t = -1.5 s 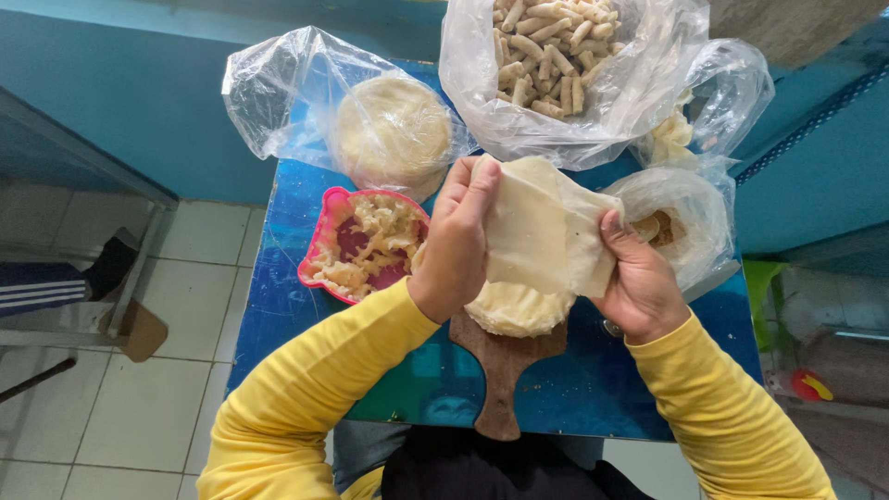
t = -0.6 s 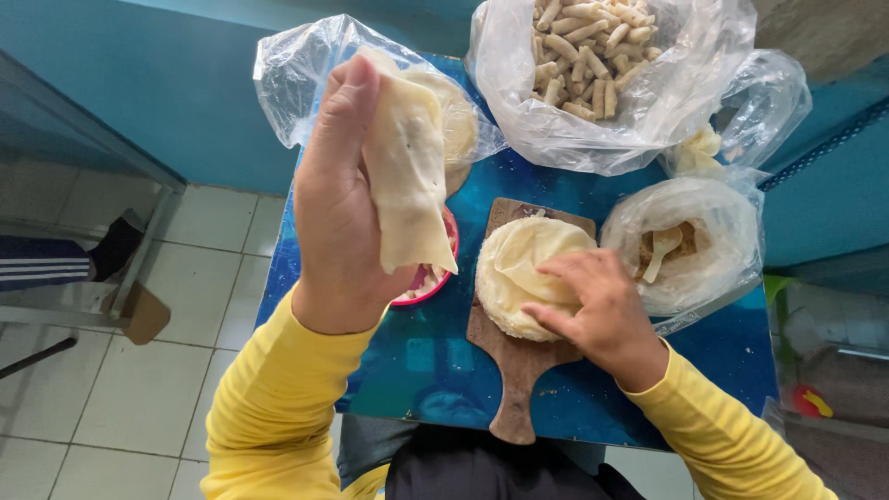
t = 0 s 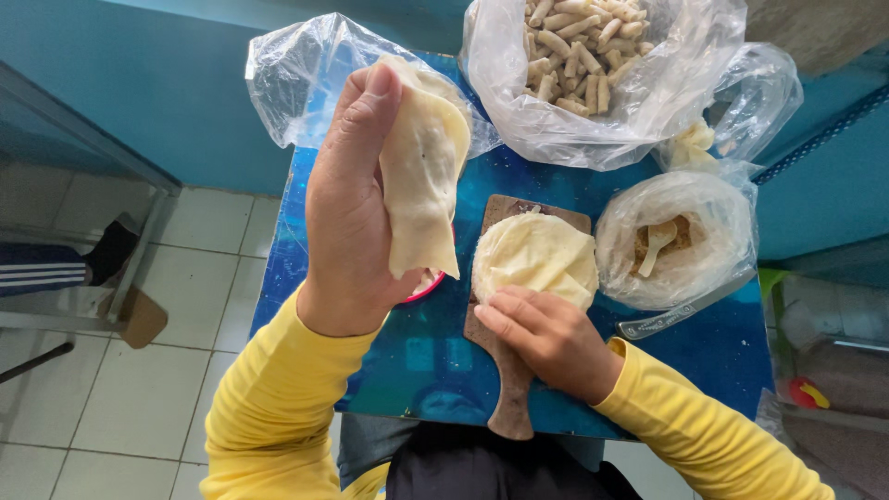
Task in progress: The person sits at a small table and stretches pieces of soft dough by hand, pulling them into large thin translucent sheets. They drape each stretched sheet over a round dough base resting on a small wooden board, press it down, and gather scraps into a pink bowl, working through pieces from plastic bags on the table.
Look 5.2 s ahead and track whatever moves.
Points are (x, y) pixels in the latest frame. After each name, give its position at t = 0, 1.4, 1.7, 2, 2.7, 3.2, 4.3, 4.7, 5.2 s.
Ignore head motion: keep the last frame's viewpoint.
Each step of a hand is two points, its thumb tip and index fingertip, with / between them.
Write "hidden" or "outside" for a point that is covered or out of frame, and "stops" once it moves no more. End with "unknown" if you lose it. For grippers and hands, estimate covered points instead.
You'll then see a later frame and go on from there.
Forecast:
thin round dough sheet: (542, 260) (524, 269) (531, 267) stops
thin round dough sheet: (421, 174) (406, 182) (403, 182) (407, 183) (409, 186) (407, 186) (407, 188) (408, 189) (427, 197)
left hand: (369, 77)/(402, 103) (348, 79)/(387, 106) (343, 80)/(383, 107) (348, 79)/(392, 113) (352, 80)/(390, 113) (349, 82)/(393, 109) (350, 84)/(386, 113) (350, 88)/(386, 110) (389, 98)/(423, 121)
right hand: (506, 328)/(486, 308) (506, 239)/(506, 232) (557, 238)/(558, 229) (577, 271)/(587, 268) (579, 273)/(588, 269) (583, 268)/(593, 266) (586, 266)/(591, 263) (591, 264)/(599, 253) (504, 359)/(497, 278)

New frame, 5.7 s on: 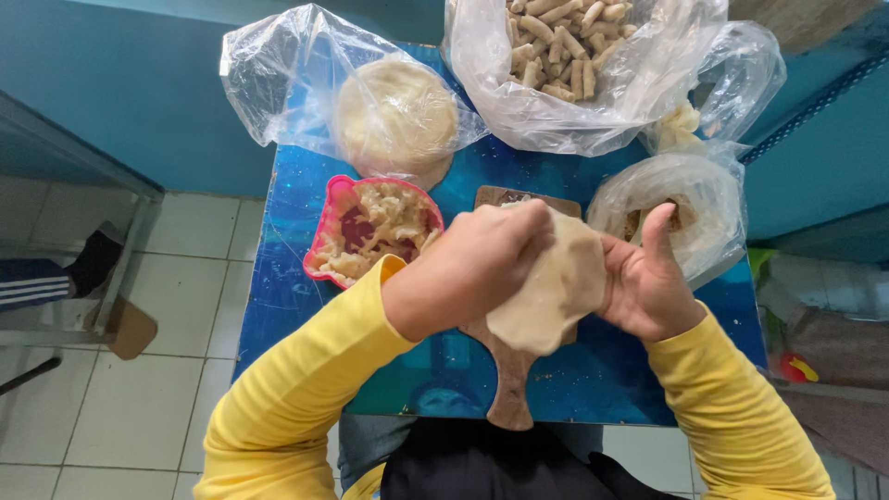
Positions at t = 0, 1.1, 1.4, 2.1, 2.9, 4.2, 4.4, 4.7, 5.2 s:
thin round dough sheet: (553, 282) (523, 261) stops
clear plastic bag of dough sheets: (347, 97) (347, 97) (362, 97) (379, 114) (380, 111) (374, 117) stops
left hand: (555, 237)/(542, 228) (480, 201)/(463, 185) (334, 72)/(325, 67) (307, 76)/(325, 79) (355, 110)/(339, 90) (308, 72)/(341, 68) (327, 84)/(343, 82) (303, 76)/(323, 66) (312, 68)/(339, 71)
right hand: (667, 212)/(556, 238) (570, 234)/(582, 199) (508, 301)/(499, 245) (509, 302)/(500, 246) unknown

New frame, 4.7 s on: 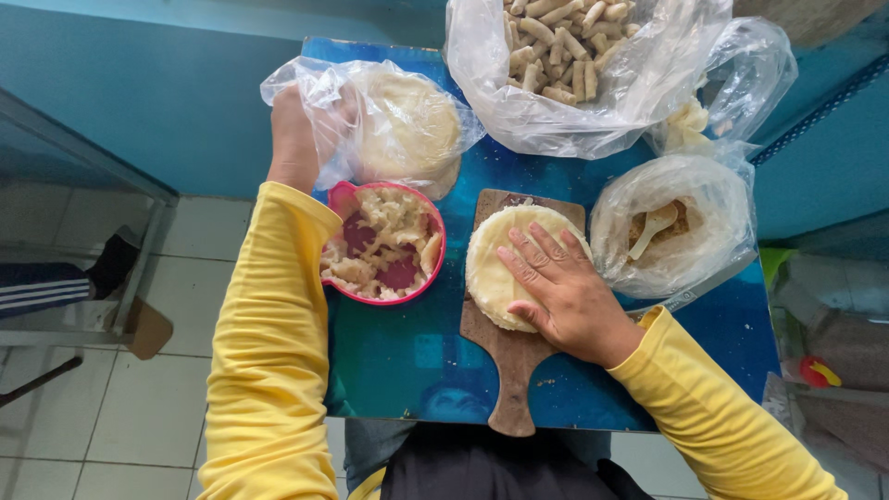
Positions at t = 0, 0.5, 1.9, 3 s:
left hand: (306, 82)/(326, 72) (315, 74)/(342, 76) (361, 113)/(370, 113) (334, 109)/(331, 87)

